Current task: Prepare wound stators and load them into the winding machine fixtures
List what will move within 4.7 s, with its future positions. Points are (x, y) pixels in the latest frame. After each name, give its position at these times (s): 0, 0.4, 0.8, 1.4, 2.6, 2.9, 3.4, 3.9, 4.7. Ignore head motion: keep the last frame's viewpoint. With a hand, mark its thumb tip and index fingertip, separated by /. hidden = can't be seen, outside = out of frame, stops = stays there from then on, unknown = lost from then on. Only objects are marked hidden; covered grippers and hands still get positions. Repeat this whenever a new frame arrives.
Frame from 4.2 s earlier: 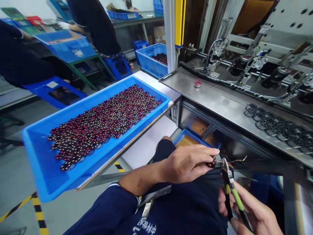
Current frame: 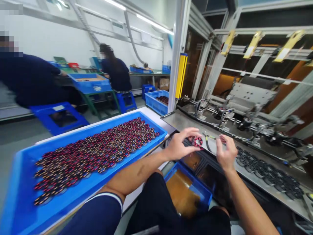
red-wound stator: (197, 142) (199, 179) (200, 183) (201, 183) (206, 186) (204, 191) (202, 187) (201, 192) (200, 188)
left hand: (200, 151)/(198, 130) (200, 188)/(200, 168) (201, 195)/(200, 166) (203, 191)/(201, 169) (207, 200)/(209, 179) (207, 204)/(209, 183) (207, 203)/(208, 180) (205, 201)/(206, 184) (205, 201)/(205, 181)
right hand: (217, 141)/(218, 138) (202, 184)/(202, 192) (202, 188)/(204, 198) (200, 208)/(193, 206) (205, 203)/(205, 216) (207, 205)/(209, 197) (209, 198)/(210, 203) (210, 191)/(207, 195) (208, 197)/(208, 200)

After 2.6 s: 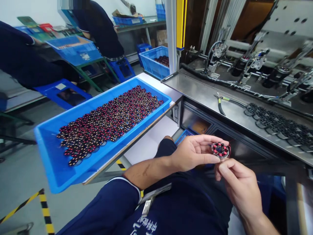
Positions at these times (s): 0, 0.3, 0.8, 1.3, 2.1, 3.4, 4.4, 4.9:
red-wound stator: (221, 150) (218, 155) (216, 151) (215, 156) (213, 152) (218, 158) (226, 165) (225, 160)
left hand: (224, 165)/(226, 144) (223, 169)/(228, 148) (223, 167)/(225, 144) (221, 166)/(224, 149) (221, 166)/(221, 146) (223, 171)/(230, 150) (237, 185)/(237, 158) (220, 163)/(229, 156)
right hand: (219, 166)/(219, 176) (222, 169)/(226, 162) (225, 161)/(225, 166) (226, 155)/(222, 159) (224, 161)/(224, 164) (225, 170)/(234, 166) (239, 169)/(239, 171) (236, 163)/(234, 166)

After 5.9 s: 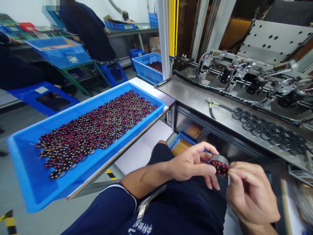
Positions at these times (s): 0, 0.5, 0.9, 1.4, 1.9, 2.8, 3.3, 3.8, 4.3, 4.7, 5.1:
red-wound stator: (220, 164) (222, 168) (225, 167) (223, 161) (226, 161) (224, 156) (224, 154) (222, 149) (226, 163) (222, 161) (220, 157)
left hand: (216, 171)/(217, 157) (213, 163)/(221, 165) (220, 176)/(224, 160) (219, 179)/(218, 156) (225, 163)/(234, 166) (228, 176)/(217, 146) (225, 168)/(223, 149) (223, 164)/(217, 149) (216, 182)/(228, 141) (228, 179)/(229, 153) (225, 174)/(226, 152)
right hand: (229, 172)/(229, 171) (230, 173)/(230, 173) (229, 178)/(246, 166) (233, 169)/(233, 170) (246, 170)/(243, 170) (246, 158)/(244, 162) (241, 164)/(240, 168) (226, 163)/(218, 170) (231, 169)/(217, 154) (220, 172)/(233, 158) (226, 169)/(226, 172)

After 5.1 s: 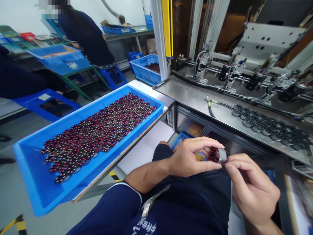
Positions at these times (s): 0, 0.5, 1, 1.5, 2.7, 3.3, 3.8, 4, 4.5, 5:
red-wound stator: (219, 155) (216, 161) (206, 167) (188, 160) (180, 134) (196, 143) (196, 144) (197, 147) (198, 149) (200, 151)
green and black wire cutters: (213, 104) (213, 104) (213, 104) (213, 104) (221, 132) (211, 168) (211, 166) (210, 167) (211, 167) (211, 164)
left hand: (224, 172)/(225, 150) (218, 172)/(228, 159) (209, 176)/(218, 167) (190, 173)/(199, 160) (185, 143)/(186, 127) (201, 153)/(202, 137) (201, 153)/(204, 139) (199, 151)/(203, 142) (200, 153)/(205, 144) (202, 155)/(206, 147)
right hand: (225, 167)/(225, 170) (245, 170)/(242, 169) (232, 171)/(235, 172) (215, 147)/(216, 149) (215, 140)/(215, 125) (205, 175)/(205, 156) (208, 174)/(208, 156) (206, 174)/(206, 155) (208, 174)/(208, 157) (207, 170)/(207, 151)

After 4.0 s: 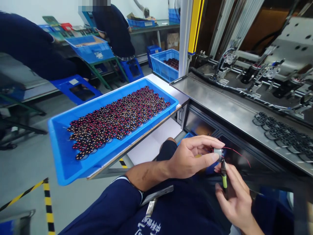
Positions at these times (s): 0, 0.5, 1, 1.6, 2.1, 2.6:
green and black wire cutters: (224, 177) (225, 178) (226, 175) (234, 182) (234, 190) (232, 185)
left hand: (219, 159)/(224, 150) (219, 162)/(226, 153) (222, 165)/(227, 156) (221, 170)/(226, 148) (215, 163)/(223, 158) (212, 160)/(223, 152)
right hand: (218, 183)/(222, 164) (220, 184)/(225, 166) (219, 179)/(225, 160) (229, 190)/(232, 168) (231, 215)/(224, 182) (229, 209)/(222, 177)

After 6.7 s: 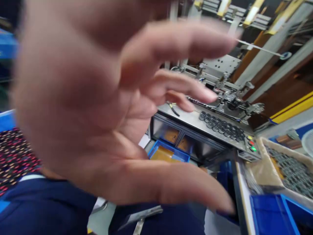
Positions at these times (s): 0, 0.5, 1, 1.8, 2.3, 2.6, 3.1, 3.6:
bare steel stator core: hidden hidden hidden (268, 178) outside outside outside outside

